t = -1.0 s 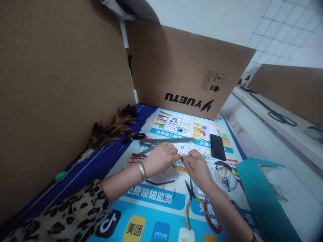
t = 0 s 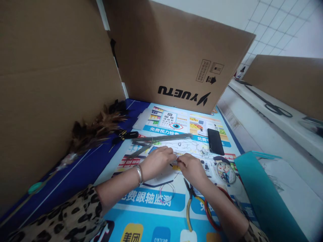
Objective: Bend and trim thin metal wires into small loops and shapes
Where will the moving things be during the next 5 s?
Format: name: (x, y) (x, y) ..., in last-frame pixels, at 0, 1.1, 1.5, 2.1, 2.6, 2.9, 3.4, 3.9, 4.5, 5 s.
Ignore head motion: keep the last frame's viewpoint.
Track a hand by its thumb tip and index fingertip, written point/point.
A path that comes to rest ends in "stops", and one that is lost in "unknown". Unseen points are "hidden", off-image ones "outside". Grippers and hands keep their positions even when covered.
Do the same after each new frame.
thin silver wire piece with small loops: (177, 159) (178, 157) (178, 158) (179, 159) (179, 159) (177, 158) (176, 159) (175, 158) (164, 164) (156, 166)
left hand: (173, 161)/(173, 162) (176, 156)/(176, 157) (178, 157)/(177, 156) (177, 154)/(177, 158) (180, 163)/(178, 161) (178, 157)/(175, 158) (177, 155)/(175, 156) (174, 156)/(175, 155) (158, 164)/(159, 171) (152, 160)/(153, 164)
right hand: (182, 162)/(179, 165) (182, 157)/(181, 156) (183, 156)/(182, 155) (183, 156)/(183, 156) (181, 158)/(181, 159) (181, 158)/(178, 156) (180, 158)/(179, 159) (177, 159)/(176, 156) (170, 171)/(163, 169) (166, 174)/(161, 171)

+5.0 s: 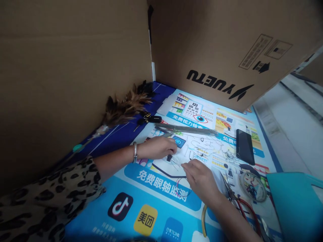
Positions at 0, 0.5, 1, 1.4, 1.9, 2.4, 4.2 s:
thin silver wire piece with small loops: (178, 159) (175, 160) (175, 160) (175, 160) (174, 160) (173, 160) (194, 168)
left hand: (174, 152)/(175, 156) (174, 154)/(176, 157) (172, 153)/(175, 157) (173, 153)/(175, 156) (173, 153)/(175, 156) (172, 153)/(174, 156) (167, 158)/(168, 163)
right hand: (187, 170)/(181, 165) (184, 169)/(179, 165) (186, 170)/(179, 164) (186, 170)/(179, 163) (186, 170)/(178, 164) (184, 172)/(177, 166) (213, 173)/(213, 175)

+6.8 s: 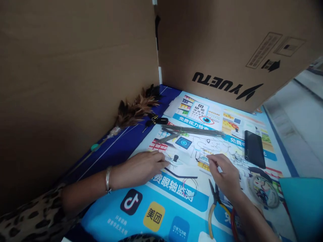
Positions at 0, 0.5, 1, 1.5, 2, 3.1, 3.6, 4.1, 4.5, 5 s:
thin silver wire piece with small loops: (194, 159) (192, 158) (193, 158) (192, 158) (193, 158) (193, 157) (193, 158) (192, 157) (202, 154) (209, 158)
right hand: (212, 162)/(207, 158) (209, 162)/(206, 158) (209, 162)/(205, 158) (209, 163)/(205, 158) (209, 163)/(204, 158) (208, 163)/(204, 158) (208, 163)/(204, 158) (209, 164)/(204, 158) (219, 159)/(215, 155) (230, 159)/(225, 154)

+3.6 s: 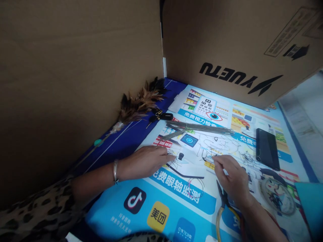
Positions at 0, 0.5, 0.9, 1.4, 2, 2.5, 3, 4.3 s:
thin silver wire piece with small loops: (200, 157) (199, 157) (211, 155) (219, 159) (233, 164) (225, 163) (219, 164) (216, 153)
right hand: (218, 164)/(213, 159) (218, 165)/(212, 158) (230, 161)/(226, 156) (243, 162)/(237, 156) (243, 166)/(237, 161) (234, 168)/(227, 162) (225, 173)/(219, 170) (260, 152)/(267, 155)

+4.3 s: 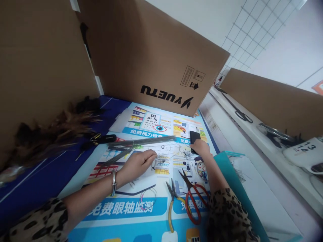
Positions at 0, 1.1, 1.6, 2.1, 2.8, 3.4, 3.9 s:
right hand: (191, 145)/(195, 146) (188, 152)/(191, 152) unknown

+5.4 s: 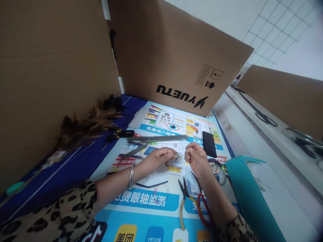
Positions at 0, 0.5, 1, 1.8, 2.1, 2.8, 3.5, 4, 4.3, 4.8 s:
thin silver wire piece with small loops: (178, 158) (178, 158) (177, 157) (192, 159) (190, 158) (186, 158) (183, 157) (185, 161) (184, 161) (184, 163)
left hand: (173, 154)/(175, 160) (171, 152)/(174, 155) (170, 148)/(172, 151) (185, 153)/(187, 157) (185, 156)/(188, 158) (184, 153)/(185, 158) (177, 155)/(176, 159) (180, 166)/(178, 168) (185, 161)/(188, 160) (181, 162)/(184, 164)
right hand: (191, 149)/(191, 147) (191, 148)/(191, 147) (190, 150)/(188, 147) (205, 156)/(201, 154) (199, 156)/(196, 153) (191, 157)/(188, 154) (197, 156)/(195, 153) (194, 157)/(191, 155) (186, 163)/(187, 157) (184, 164)/(184, 161)

